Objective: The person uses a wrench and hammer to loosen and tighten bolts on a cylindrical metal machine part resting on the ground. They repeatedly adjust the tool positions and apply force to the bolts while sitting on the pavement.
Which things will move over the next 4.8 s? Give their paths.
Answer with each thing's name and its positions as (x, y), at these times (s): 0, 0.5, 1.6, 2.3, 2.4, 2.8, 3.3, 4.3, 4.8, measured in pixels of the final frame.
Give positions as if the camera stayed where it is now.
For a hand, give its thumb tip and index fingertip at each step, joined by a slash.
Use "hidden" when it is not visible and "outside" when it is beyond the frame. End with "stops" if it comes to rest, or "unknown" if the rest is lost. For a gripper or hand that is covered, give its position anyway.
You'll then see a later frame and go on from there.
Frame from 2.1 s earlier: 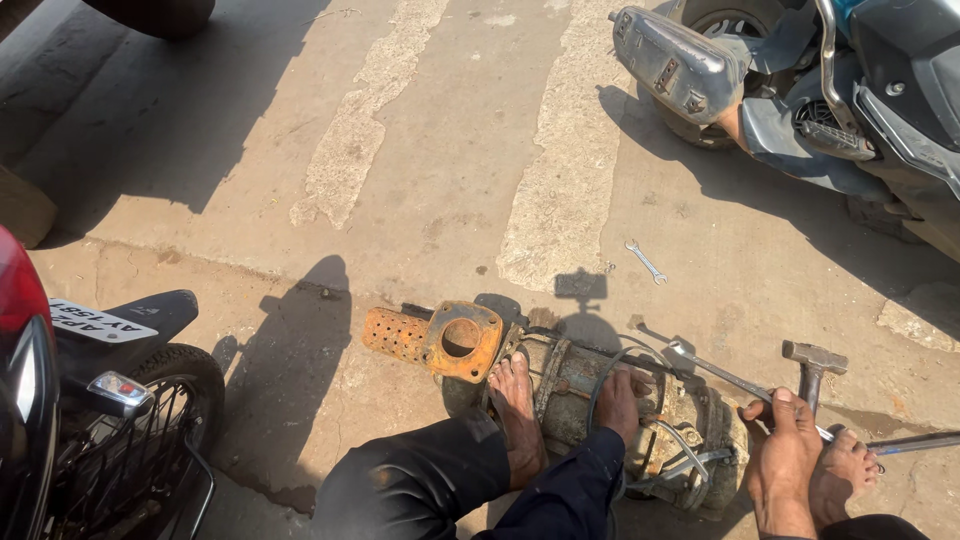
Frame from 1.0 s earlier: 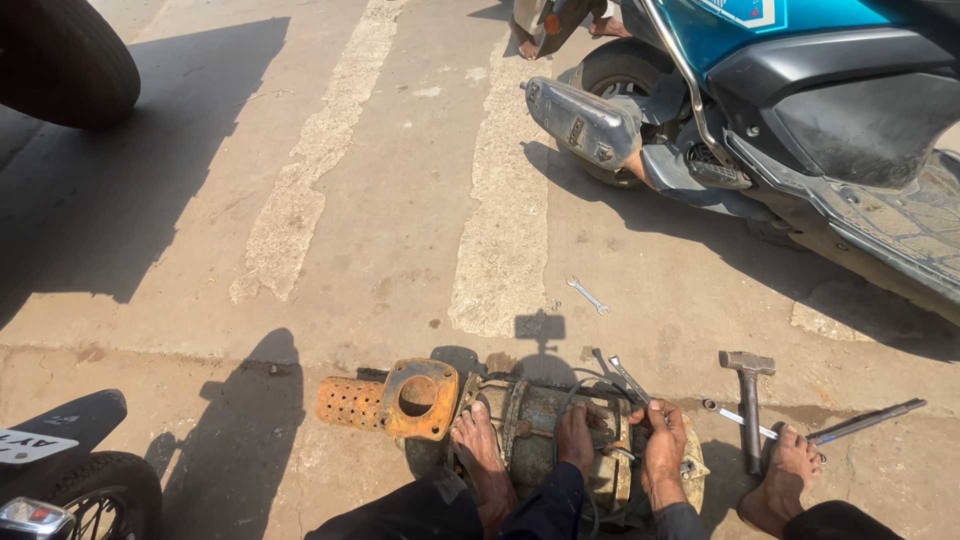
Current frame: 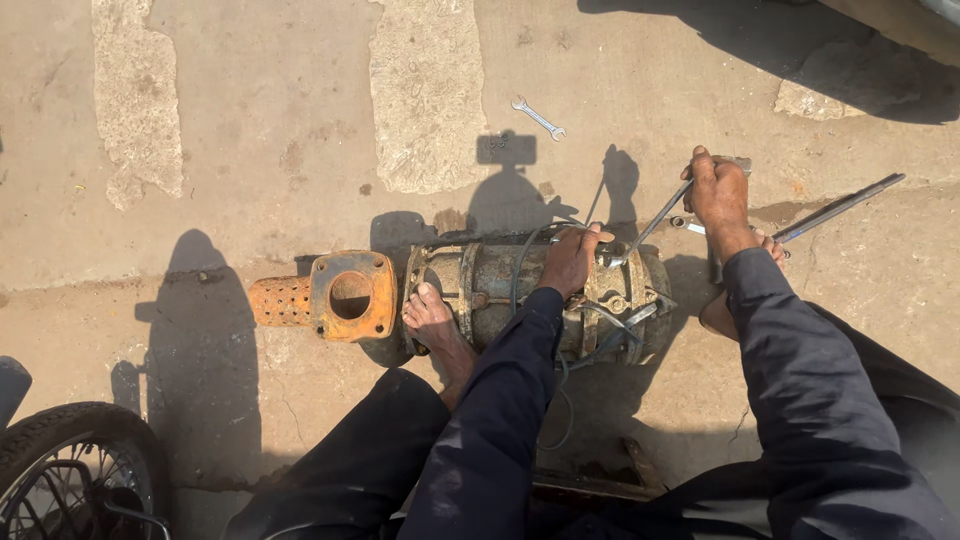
long double-ended ring wrench: (660, 216) (628, 210) (621, 292) (660, 221) (652, 222) (634, 219) (629, 204) (637, 297) (684, 240)
left hand: (594, 226)/(605, 238) (603, 234)/(607, 262) (607, 237)/(612, 242) (600, 234)/(609, 249) (597, 234)/(608, 254) (601, 243)/(610, 264) (610, 241)/(615, 265) (608, 245)/(610, 238) (607, 246)/(599, 245)
right hand: (697, 144)/(683, 179) (633, 131)/(629, 160) (626, 328)/(622, 325) (700, 133)/(682, 178) (678, 138)/(675, 178) (637, 160)/(635, 174) (639, 137)/(641, 148) (638, 325)/(641, 320) (706, 244)/(709, 244)

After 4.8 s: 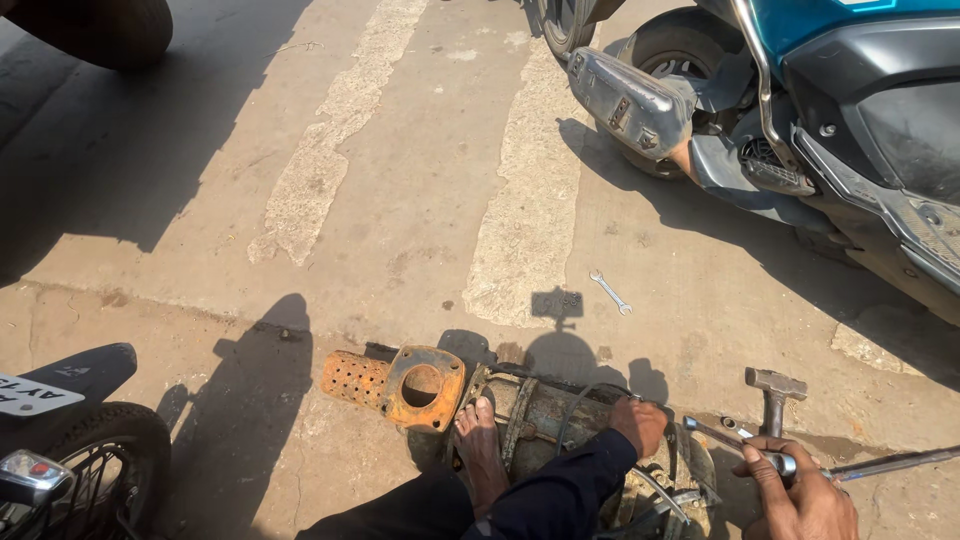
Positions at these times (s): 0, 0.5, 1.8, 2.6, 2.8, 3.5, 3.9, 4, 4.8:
long double-ended ring wrench: (735, 442) (766, 445) (776, 449) (816, 470) (810, 493) (778, 465) (801, 469) (799, 468) (674, 420)
left hand: (657, 427)/(648, 424) (633, 429)/(632, 419) (627, 422)/(621, 419) (640, 393)/(626, 385) (595, 368)/(582, 361) (560, 371)/(554, 358) (590, 401)/(585, 388) (601, 418)/(599, 404) (660, 442)/(661, 426)
right hand: (758, 452)/(760, 455) (781, 452)/(774, 446) (783, 455)/(773, 450) (841, 480)/(833, 479) (848, 523)/(846, 522) (804, 470)/(801, 475) (843, 466)/(829, 467) (841, 464)/(822, 466) (656, 424)/(671, 417)

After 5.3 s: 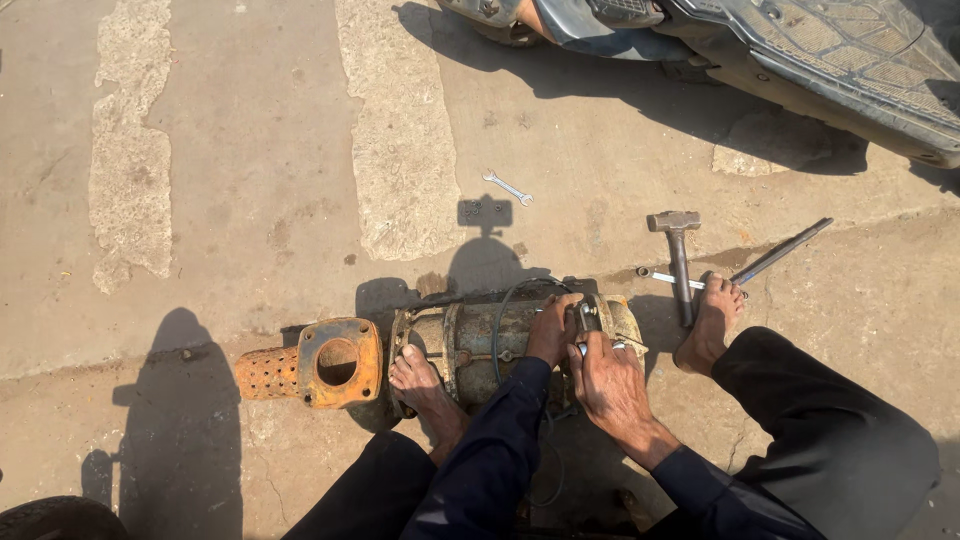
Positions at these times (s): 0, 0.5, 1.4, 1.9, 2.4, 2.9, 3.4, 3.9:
long double-ended ring wrench: (582, 328) (581, 353) (583, 348) (592, 350) (597, 353) (593, 292) (588, 274) (560, 286)
left hand: (578, 308)/(579, 294) (573, 312)/(583, 299) (576, 317)/(579, 303) (580, 321)/(582, 303) (585, 320)/(586, 297) (587, 342)/(576, 290) (573, 331)/(564, 302) (572, 330)/(562, 300)
right hand: (572, 355)/(588, 346) (557, 395)/(570, 388) (559, 378)/(571, 368) (574, 381)/(588, 384) (587, 371)/(595, 385) (592, 220)/(593, 257) (568, 242)/(578, 243) (563, 276)/(579, 287)

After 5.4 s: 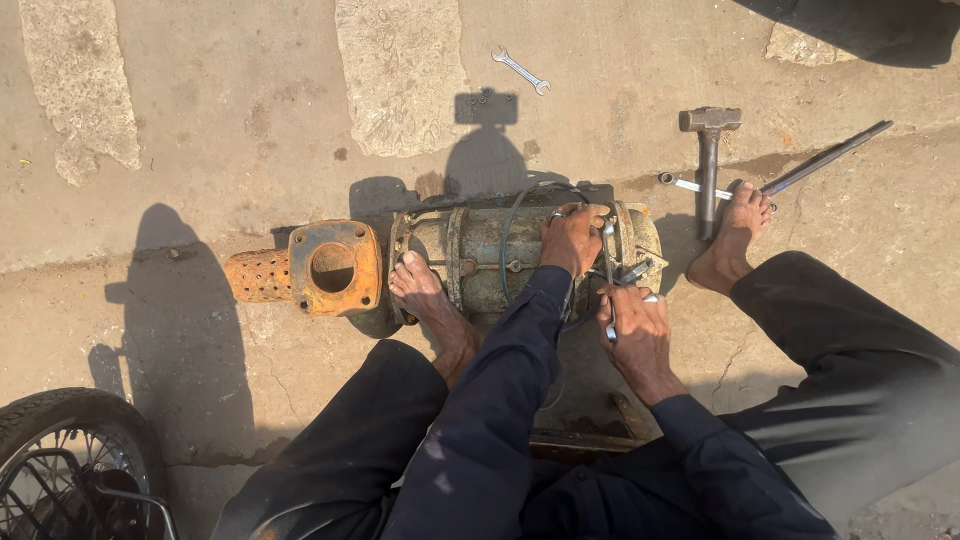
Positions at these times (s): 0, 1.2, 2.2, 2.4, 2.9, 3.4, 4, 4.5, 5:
long double-ended ring wrench: (609, 278) (611, 266) (607, 196) (599, 152) (608, 272) (610, 269) (629, 155) (601, 162) (614, 287)
left hand: (591, 234)/(605, 211) (595, 236)/(606, 185) (594, 247)/(582, 186) (589, 239)/(568, 181) (592, 238)/(593, 184) (591, 236)/(596, 184) (593, 244)/(586, 188) stops
right hand: (604, 301)/(605, 292) (608, 283)/(611, 274) (590, 164)/(593, 175) (594, 117)/(600, 128) (605, 298)/(610, 279) (607, 294)/(608, 281) (621, 116)/(641, 125) (592, 141)/(605, 148) (607, 292)/(613, 278)

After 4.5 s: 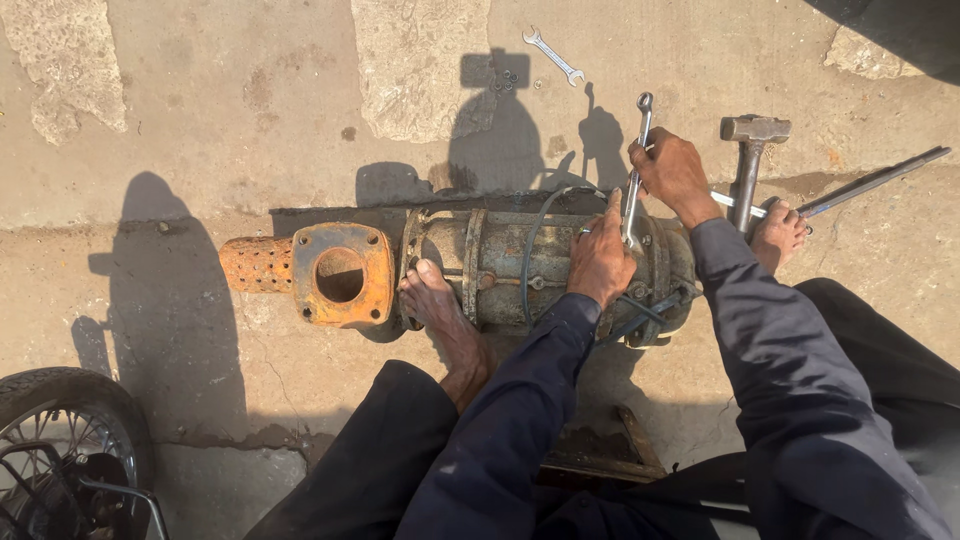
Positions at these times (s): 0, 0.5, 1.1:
long double-ended ring wrench: (636, 170) (641, 310) (634, 287)
left hand: (622, 254)/(611, 193) (620, 243)/(618, 191) (616, 252)/(632, 193)
right hand: (629, 146)/(641, 154) (633, 315)/(639, 300) (626, 296)/(628, 284)

